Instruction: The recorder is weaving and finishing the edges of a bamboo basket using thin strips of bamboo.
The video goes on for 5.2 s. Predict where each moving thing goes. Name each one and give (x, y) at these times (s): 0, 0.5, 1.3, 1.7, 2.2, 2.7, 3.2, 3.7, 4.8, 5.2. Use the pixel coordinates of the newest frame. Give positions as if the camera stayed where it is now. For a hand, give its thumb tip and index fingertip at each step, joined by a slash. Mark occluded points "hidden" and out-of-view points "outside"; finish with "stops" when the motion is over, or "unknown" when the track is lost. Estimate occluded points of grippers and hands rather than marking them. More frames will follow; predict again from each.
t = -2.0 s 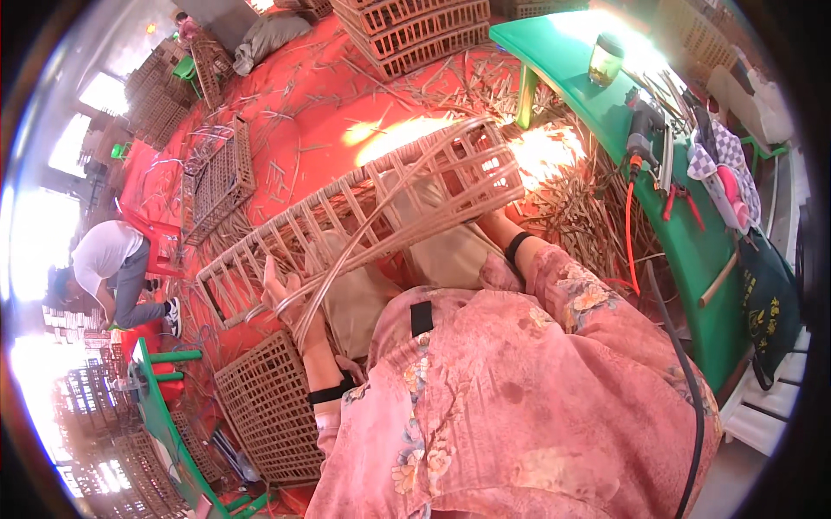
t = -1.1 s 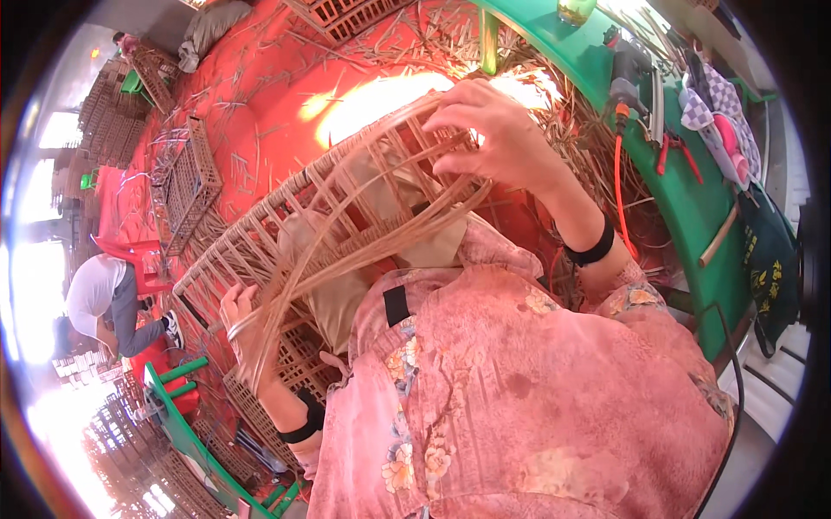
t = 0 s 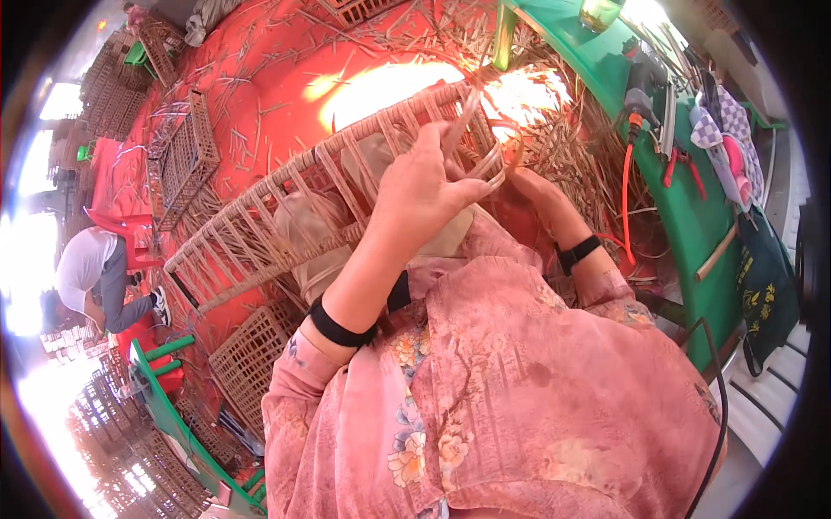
rectangular woven bamboo basket: (325, 195) (319, 203) (319, 203) (319, 203) (319, 203) (332, 199) (340, 190) (345, 177) (338, 186) (327, 190)
bunch of thin bamboo strips: (474, 156) (353, 210) (148, 325) (151, 207) (390, 284) (419, 233) (436, 221) (454, 195) (511, 153) (506, 155)
left hand: (485, 186)/(448, 138) (257, 249)/(261, 265) (138, 369)/(135, 356) (146, 303)/(154, 294) (350, 286)/(344, 280) (389, 241)/(377, 230) (423, 222)/(405, 207) (434, 192)/(426, 188) (473, 173)/(434, 109) (466, 162)/(418, 114)
right hand: (494, 159)/(491, 184) (497, 46)/(485, 52) (140, 304)/(169, 308) outside (406, 298)/(394, 255) (438, 242)/(435, 222) (451, 228)/(450, 212) (466, 208)/(470, 195) (523, 159)/(524, 154) (527, 162)/(525, 157)

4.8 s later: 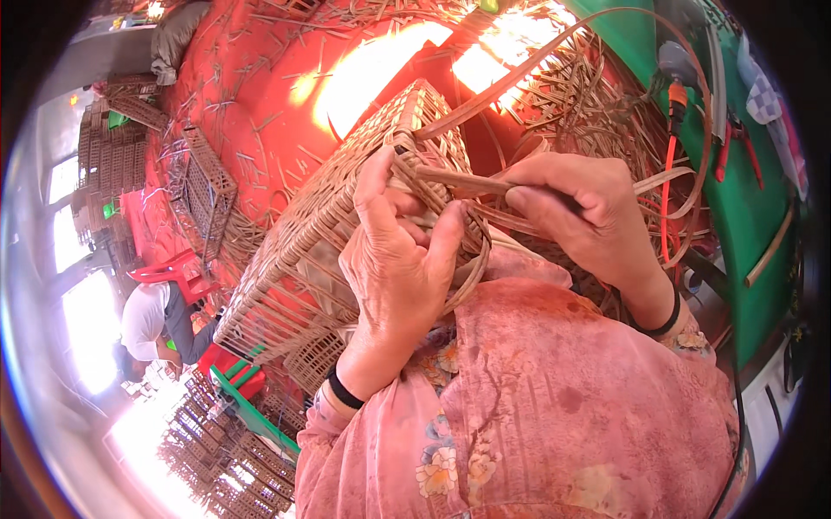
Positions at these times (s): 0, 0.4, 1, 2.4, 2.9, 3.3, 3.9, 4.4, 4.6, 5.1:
rectangular woven bamboo basket: (331, 227) (322, 234) (327, 237) (332, 236) (321, 236) (316, 245) (322, 244) stops
bunch of thin bamboo strips: (493, 187) (491, 183) (495, 188) (495, 173) (486, 174) (482, 178) (477, 175) (469, 172) (463, 173) (441, 192)
left hand: (456, 210)/(382, 150) (442, 202)/(370, 155) (443, 194)/(387, 159) (449, 187)/(388, 139) (436, 188)/(409, 157) (397, 206)/(386, 188) (405, 215)/(397, 198) (390, 220)/(379, 205) (387, 220)/(371, 211) (361, 241)/(351, 228)
right hand: (511, 194)/(512, 183) (520, 187)/(517, 179) (526, 199)/(527, 189) (518, 186)/(517, 180) (500, 176)/(494, 166) (528, 177)/(533, 163) (535, 175)/(539, 160) (523, 157)/(526, 150) (517, 163)/(520, 151) (527, 172)/(532, 156)

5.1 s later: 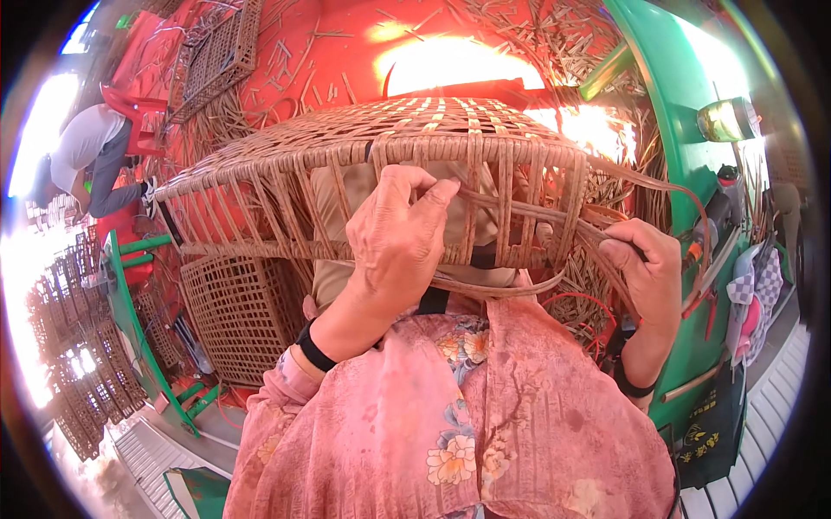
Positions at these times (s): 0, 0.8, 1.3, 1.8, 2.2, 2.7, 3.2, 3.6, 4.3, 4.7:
rectangular woven bamboo basket: (377, 182) (359, 184) (354, 188) (343, 195) (327, 198) (330, 199) (327, 203) (325, 200) stops
bunch of thin bamboo strips: (545, 215) (510, 204) (478, 200) (476, 199) (453, 195) (439, 190) (428, 191) (425, 187) (410, 187) (409, 186)
left hand: (437, 204)/(446, 186) (377, 201)/(380, 180) (345, 196)/(338, 168) (347, 197)/(343, 174) (308, 196)/(305, 178) (311, 200)/(310, 181) (292, 201)/(275, 171) (294, 202)/(287, 185) (264, 193)/(263, 183) (269, 194)/(270, 180)
right hand: (602, 244)/(610, 236) (618, 244)/(624, 240) (591, 227)/(602, 224) (632, 241)/(639, 239) (625, 237)/(635, 233) (614, 230)/(624, 227) (615, 226)/(621, 226) (621, 225)/(629, 228) (631, 228)/(636, 230) (628, 226)/(634, 230)

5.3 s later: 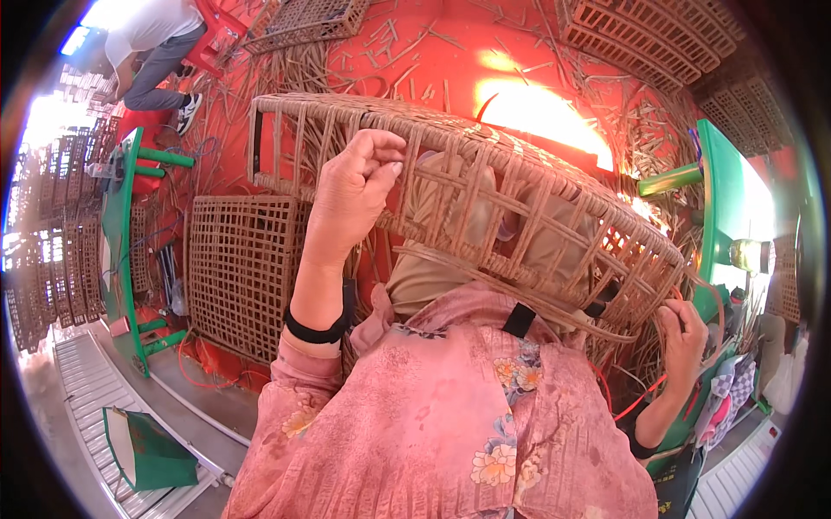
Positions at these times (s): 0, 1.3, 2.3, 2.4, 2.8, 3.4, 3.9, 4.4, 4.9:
rectangular woven bamboo basket: (467, 197) (422, 187) (424, 178) (418, 174) (419, 175) (422, 175) (404, 172) (355, 191) (400, 172)
bunch of thin bamboo strips: (539, 218) (421, 180) (386, 146) (381, 142) (374, 141) (375, 143) (366, 140) (230, 117) (319, 117)
left hand: (392, 165)/(395, 148) (377, 147)/(384, 137) (336, 135)/(331, 122) (333, 132)/(329, 121) (326, 132)/(325, 123) (332, 126)/(316, 115) (306, 117)/(302, 114) (151, 114)/(146, 110) (278, 125)/(261, 113)
right hand: (664, 309)/(667, 309) (411, 189)/(419, 183) (382, 154)/(404, 157) (376, 148)/(399, 151) (372, 141)/(392, 145) (378, 146)/(391, 139) (395, 154)/(387, 133) (228, 120)/(240, 99) (287, 106)/(305, 111)

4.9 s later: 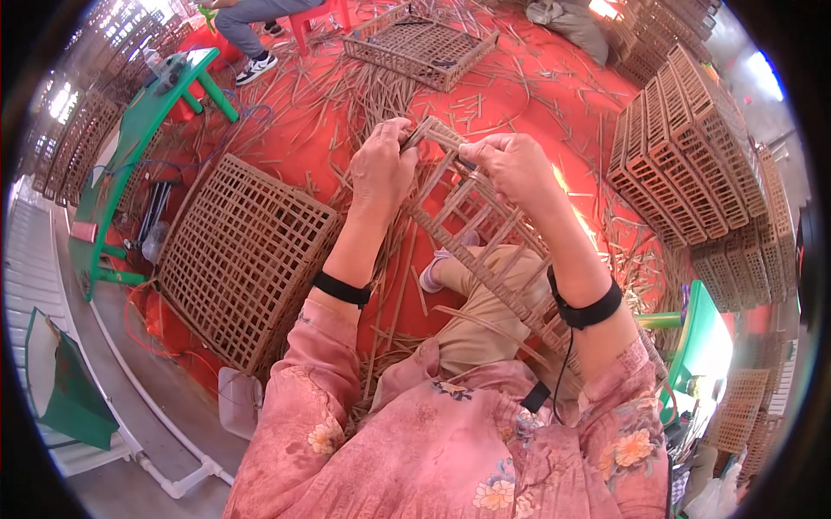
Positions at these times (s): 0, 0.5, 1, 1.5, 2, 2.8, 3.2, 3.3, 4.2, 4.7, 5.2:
rectangular woven bamboo basket: (513, 253) (511, 247) (511, 251) (541, 264) (561, 304) (582, 323) (580, 314) (578, 312) (564, 304) (548, 292) (550, 287)
bunch of thin bamboo strips: (467, 169) (461, 159) (457, 175) (499, 235) (471, 265) (502, 274) (500, 261) stops
left hand: (414, 148)/(405, 125) (404, 141)/(401, 128) (397, 130)/(398, 130) (351, 107)/(366, 95) (296, 88)/(289, 86) (589, 349)/(600, 342) (586, 352)/(607, 336) (591, 348)/(615, 329) (566, 369)/(590, 345) (543, 308)/(550, 282) (531, 296)/(529, 268)
right hand: (463, 145)/(464, 157) (446, 150)/(450, 158) (423, 145)/(439, 152) (421, 239)/(427, 207) (474, 329)/(473, 308) (608, 385)/(622, 375) (606, 377)/(627, 359) (605, 373)/(629, 353) (621, 396)/(639, 379) unknown

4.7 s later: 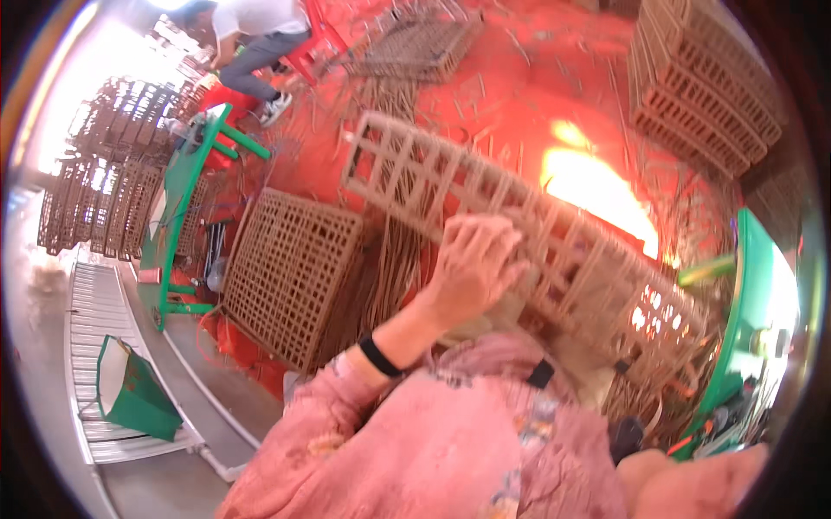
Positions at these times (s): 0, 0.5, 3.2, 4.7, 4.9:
rectangular woven bamboo basket: (519, 247) (524, 241) (549, 260) (648, 299) (647, 298)
left hand: (521, 265)/(516, 234) (506, 254)/(491, 225) (350, 146)/(343, 138) (634, 309)/(629, 297) (634, 309)/(627, 296)

